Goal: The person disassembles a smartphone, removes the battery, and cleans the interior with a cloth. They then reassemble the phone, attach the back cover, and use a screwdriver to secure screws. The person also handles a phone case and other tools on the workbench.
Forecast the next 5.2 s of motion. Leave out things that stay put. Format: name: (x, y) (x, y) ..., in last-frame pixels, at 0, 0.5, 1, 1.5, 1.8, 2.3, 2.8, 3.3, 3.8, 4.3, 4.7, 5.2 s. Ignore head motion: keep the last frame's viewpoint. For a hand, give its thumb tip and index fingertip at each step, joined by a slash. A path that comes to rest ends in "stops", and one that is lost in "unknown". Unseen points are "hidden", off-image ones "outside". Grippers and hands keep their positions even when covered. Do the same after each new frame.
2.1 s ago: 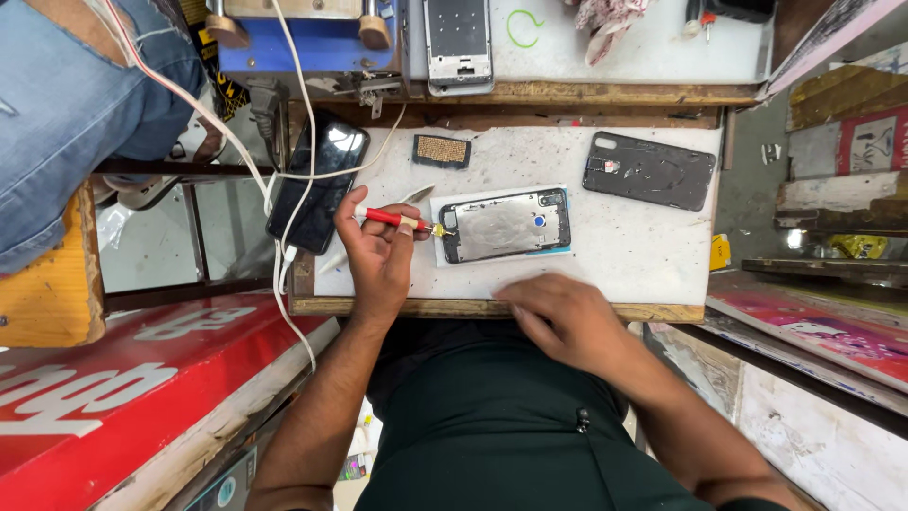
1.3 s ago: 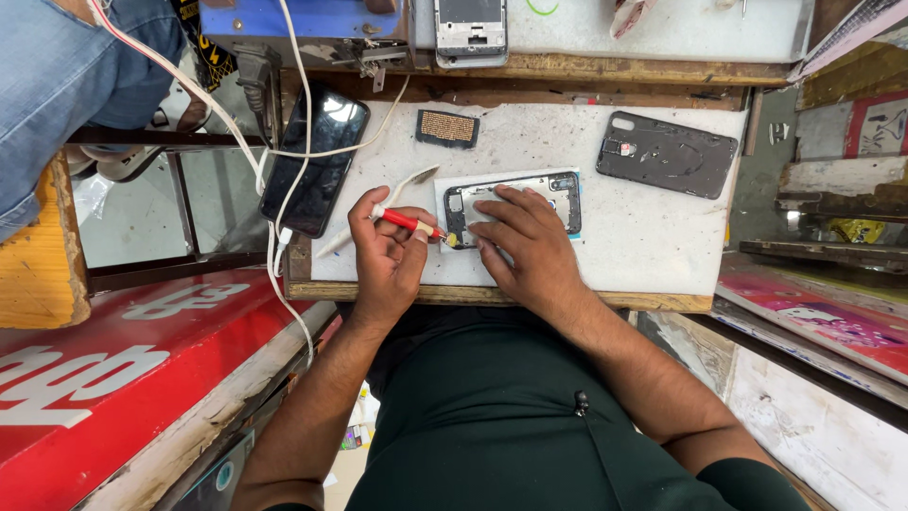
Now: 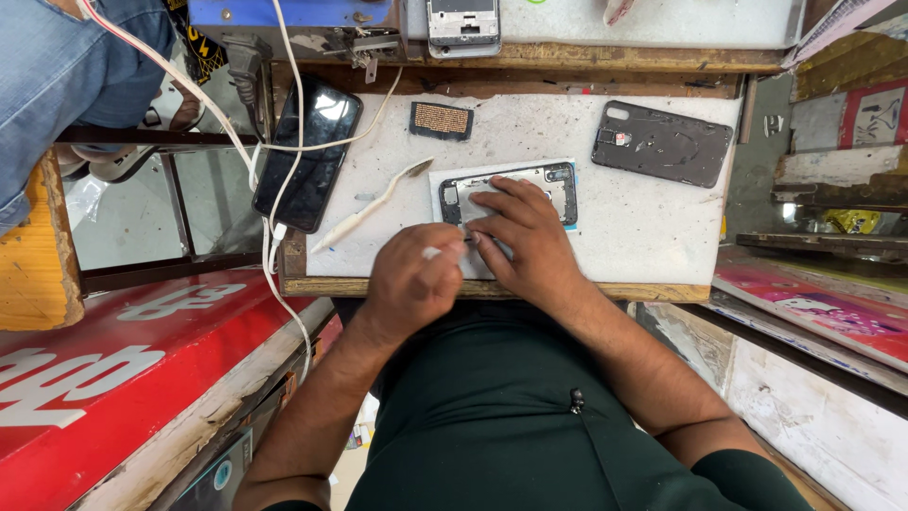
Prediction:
red precision screwdriver: (443, 248) (439, 242) (435, 236) (432, 230) (392, 213) (395, 206) (401, 220) (449, 242) (453, 249) (458, 257) (462, 263) (468, 267)
left hand: (451, 252)/(456, 242) (466, 266)/(504, 251) (462, 261)/(492, 246) (445, 236)/(434, 206) (397, 216)/(358, 174) (401, 205)/(367, 167) (411, 216)/(377, 185) (456, 263)/(474, 244) (449, 250)/(480, 239) (459, 251)/(483, 233) (479, 271)/(452, 239) (485, 276)/(460, 249)
right hand: (477, 239)/(473, 226) (674, 170)/(678, 156) (660, 155)/(668, 152) (655, 154)/(668, 149) (656, 152)/(668, 150) (726, 135)/(724, 162) (659, 174)/(654, 183) (552, 233)/(552, 234) (526, 252)/(527, 249) (499, 271)/(509, 262) (496, 270)/(502, 263) (494, 271)/(501, 263)

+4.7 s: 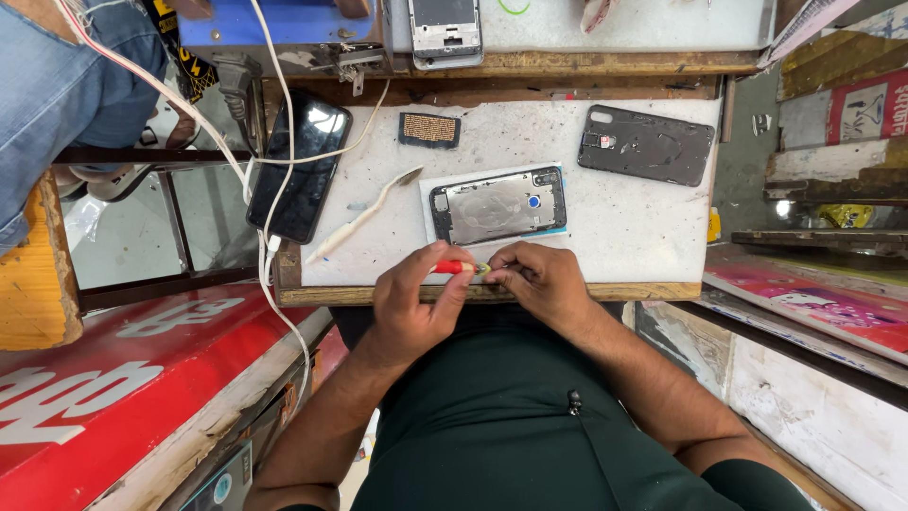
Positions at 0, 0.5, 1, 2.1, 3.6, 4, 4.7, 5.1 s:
red precision screwdriver: (453, 267) (459, 271) (450, 265) (459, 263) hidden hidden (531, 150) (516, 154)
left hand: (471, 275)/(441, 243) (477, 279)/(450, 253) (473, 270)/(431, 240) (482, 268)/(441, 239) (536, 179)/(560, 139) (543, 172)/(571, 132) (539, 164)/(554, 119) (538, 175)/(570, 140)
right hand: (489, 274)/(495, 267) (488, 275)/(495, 267) (489, 275)/(497, 265) (494, 270)/(502, 260) (510, 254)/(506, 255) (490, 258)/(497, 216) stops

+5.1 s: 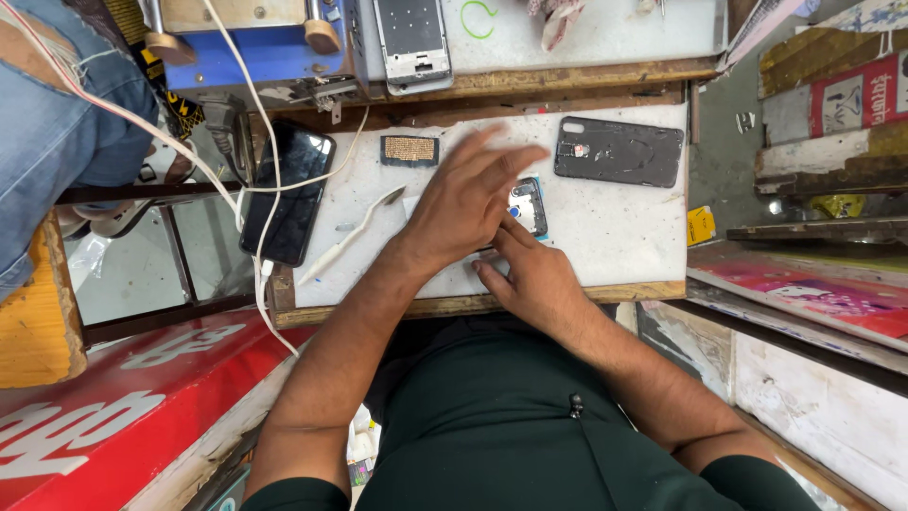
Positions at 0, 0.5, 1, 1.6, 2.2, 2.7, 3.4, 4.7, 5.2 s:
red precision screwdriver: (492, 168) (473, 174) (455, 180) (459, 212) (476, 231) (444, 226) (429, 225) (486, 257) (492, 257)
left hand: (515, 186)/(541, 152) (518, 188)/(528, 153) (475, 186)/(439, 139) (491, 219)/(441, 174) (511, 241)/(478, 202) (474, 235)/(431, 195) (455, 234)/(407, 190) (513, 266)/(483, 236) (519, 265)/(490, 237)
right hand: (480, 271)/(482, 229) (480, 269)/(483, 232) (521, 240)/(519, 224) (508, 248)/(512, 228) (502, 258)/(500, 240) (598, 179)/(602, 164) (637, 156)/(637, 162) (509, 274)/(523, 258) (512, 268)/(527, 252)

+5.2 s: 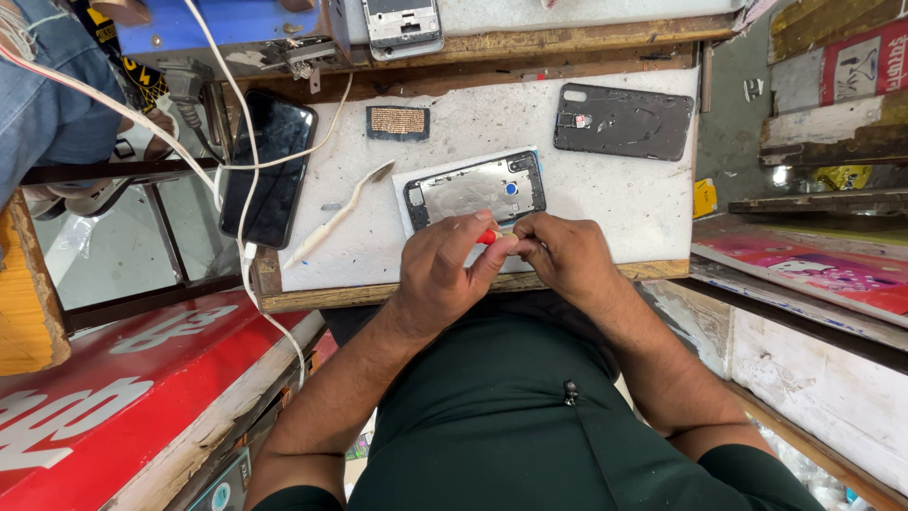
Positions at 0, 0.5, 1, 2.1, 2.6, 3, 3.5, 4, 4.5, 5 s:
red precision screwdriver: (487, 237) (481, 217) (495, 214) (503, 214) (500, 210) (496, 211) (502, 213) (516, 220) hidden hidden
left hand: (515, 244)/(484, 215) (508, 226)/(478, 196) (518, 223)/(496, 189) (524, 224)/(528, 203) (531, 224)/(525, 193) (527, 225)/(518, 197) (527, 226)/(525, 201) (519, 224)/(557, 217) (521, 225)/(567, 211) (523, 224)/(568, 206)
right hand: (509, 247)/(524, 230) (535, 209)/(534, 192) (526, 219)/(526, 203) (528, 217)/(529, 202) (526, 217)/(527, 201) (525, 219)/(526, 203) (526, 215)/(527, 200) (534, 218)/(528, 201) (628, 146)/(631, 135) (612, 122)/(619, 121)

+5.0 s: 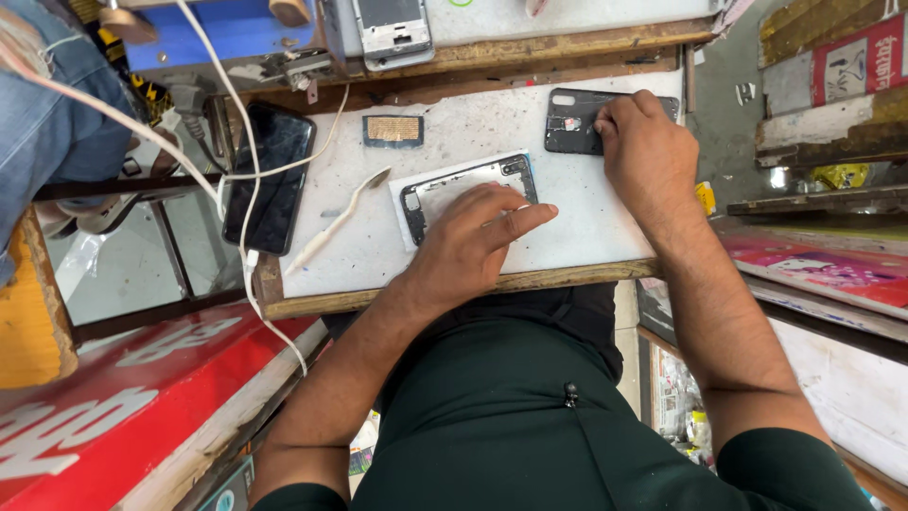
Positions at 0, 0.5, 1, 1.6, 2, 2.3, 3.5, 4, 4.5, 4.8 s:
red precision screwdriver: hidden hidden hidden (470, 198) (495, 216) (495, 221) (477, 151) (484, 160) (498, 160) (507, 161)
left hand: (517, 224)/(559, 205) (520, 227)/(564, 215) (517, 228)/(561, 217) (489, 205)/(463, 161) (517, 226)/(493, 183) (521, 232)/(493, 194) (498, 162)/(467, 112) (502, 169)/(475, 123) (531, 188)/(557, 159) (529, 176)/(515, 125)
right hand: (602, 125)/(609, 123) (589, 189)/(586, 195) (565, 211)/(565, 209) (530, 237)/(541, 233) (522, 241)/(534, 236) (521, 240)/(535, 236) (559, 214)/(563, 188) (556, 215)/(557, 192) stops

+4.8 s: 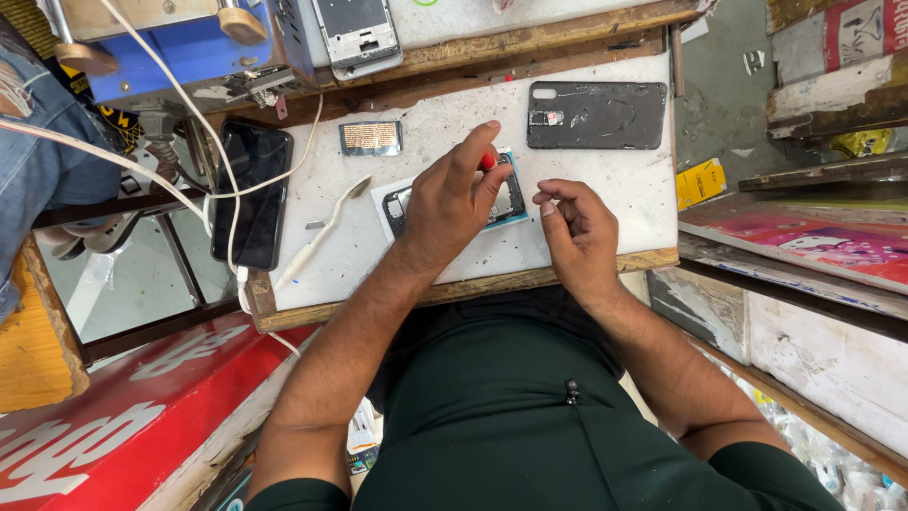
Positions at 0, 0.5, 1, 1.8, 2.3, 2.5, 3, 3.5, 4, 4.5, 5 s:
red precision screwdriver: (487, 160) (478, 164) (480, 169) (520, 180) (491, 179) (479, 178) (444, 177) (380, 215) (389, 218) (435, 240) (468, 252)
left hand: (513, 174)/(490, 124) (507, 174)/(476, 132) (508, 177)/(480, 138) (516, 191)/(552, 178) (523, 194)/(550, 164) (511, 186)/(556, 159) (463, 182)/(437, 147) (399, 218)/(357, 186) (410, 227)/(351, 185) (458, 250)/(409, 212) (488, 260)/(451, 245)
right hand: (547, 207)/(544, 186) (545, 208)/(543, 187) (514, 215)/(517, 182) (523, 215)/(526, 190) (543, 201)/(554, 160) (548, 201)/(555, 161) (594, 115)/(595, 100) (607, 105)/(622, 95) (511, 223)/(505, 214) (491, 247)/(497, 240) (501, 257)/(514, 221)

